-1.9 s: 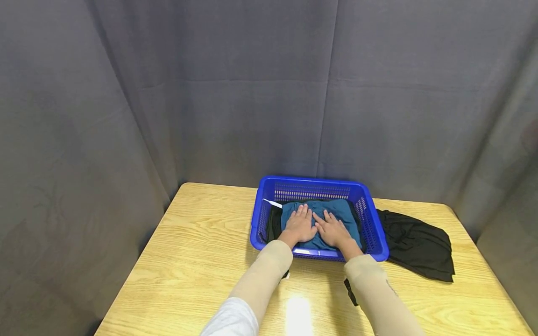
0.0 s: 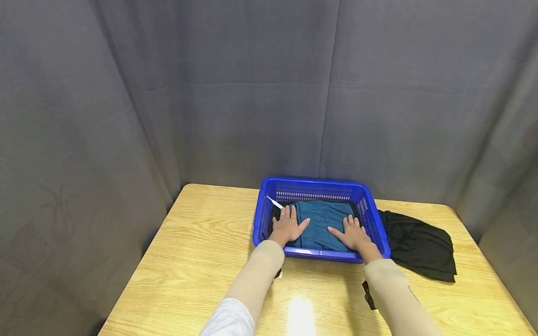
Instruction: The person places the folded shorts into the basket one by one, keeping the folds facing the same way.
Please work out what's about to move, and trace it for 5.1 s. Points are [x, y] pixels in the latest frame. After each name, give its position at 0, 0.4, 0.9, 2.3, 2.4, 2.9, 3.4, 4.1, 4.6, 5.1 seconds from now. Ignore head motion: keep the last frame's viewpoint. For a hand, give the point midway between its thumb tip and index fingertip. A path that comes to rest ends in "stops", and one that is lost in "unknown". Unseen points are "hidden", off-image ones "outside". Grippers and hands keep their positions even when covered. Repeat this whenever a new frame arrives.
left hand: [300, 210] [300, 210] [297, 212] [304, 224] [305, 227] [308, 236] [305, 240] [304, 243] [304, 244] unknown
right hand: [335, 220] [339, 221] [342, 222] [341, 232] [341, 233] [342, 242] [343, 246] [353, 248] [365, 249] [377, 250]

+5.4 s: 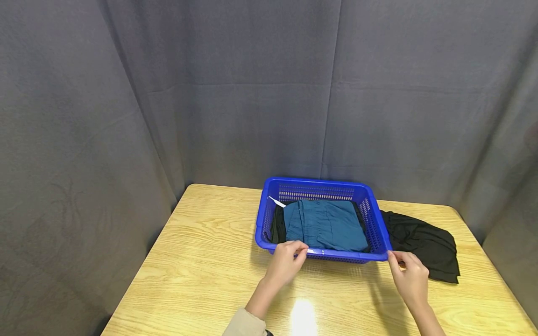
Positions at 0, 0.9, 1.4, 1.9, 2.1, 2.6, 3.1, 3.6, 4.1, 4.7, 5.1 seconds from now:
right hand: [384, 250] [392, 248] [399, 248] [403, 246] [403, 247] [418, 250] [425, 257] [438, 266] [427, 262] [426, 253] [430, 254]

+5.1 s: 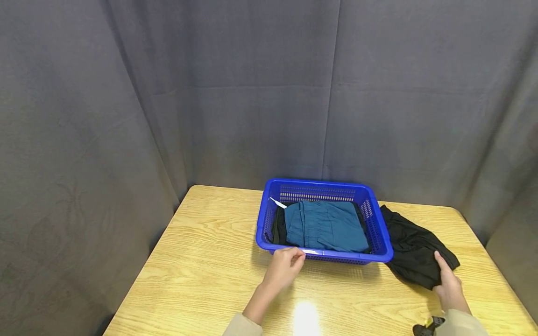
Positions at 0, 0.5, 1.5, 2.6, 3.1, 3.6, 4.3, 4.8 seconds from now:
folded black shorts: [418, 247] [418, 244] [422, 228] [442, 219] [450, 212] [435, 208] [407, 206] [384, 212]
right hand: [432, 255] [430, 244] [433, 216] [461, 207] [471, 199] [458, 192] [430, 189] [407, 193]

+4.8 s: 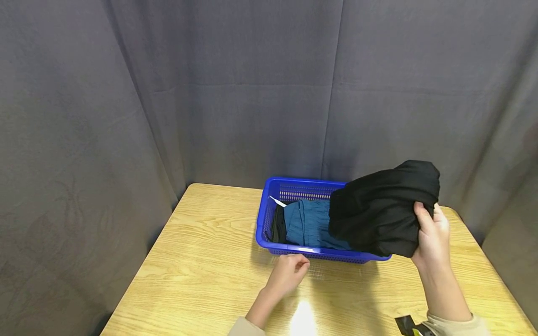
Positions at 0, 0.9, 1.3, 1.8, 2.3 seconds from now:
folded black shorts: [384, 211] [352, 214] [346, 214] [342, 216] [342, 220]
left hand: [307, 258] [327, 266] [354, 278] [372, 266] unknown
right hand: [407, 193] [374, 196] [367, 197] [363, 202] [366, 204]

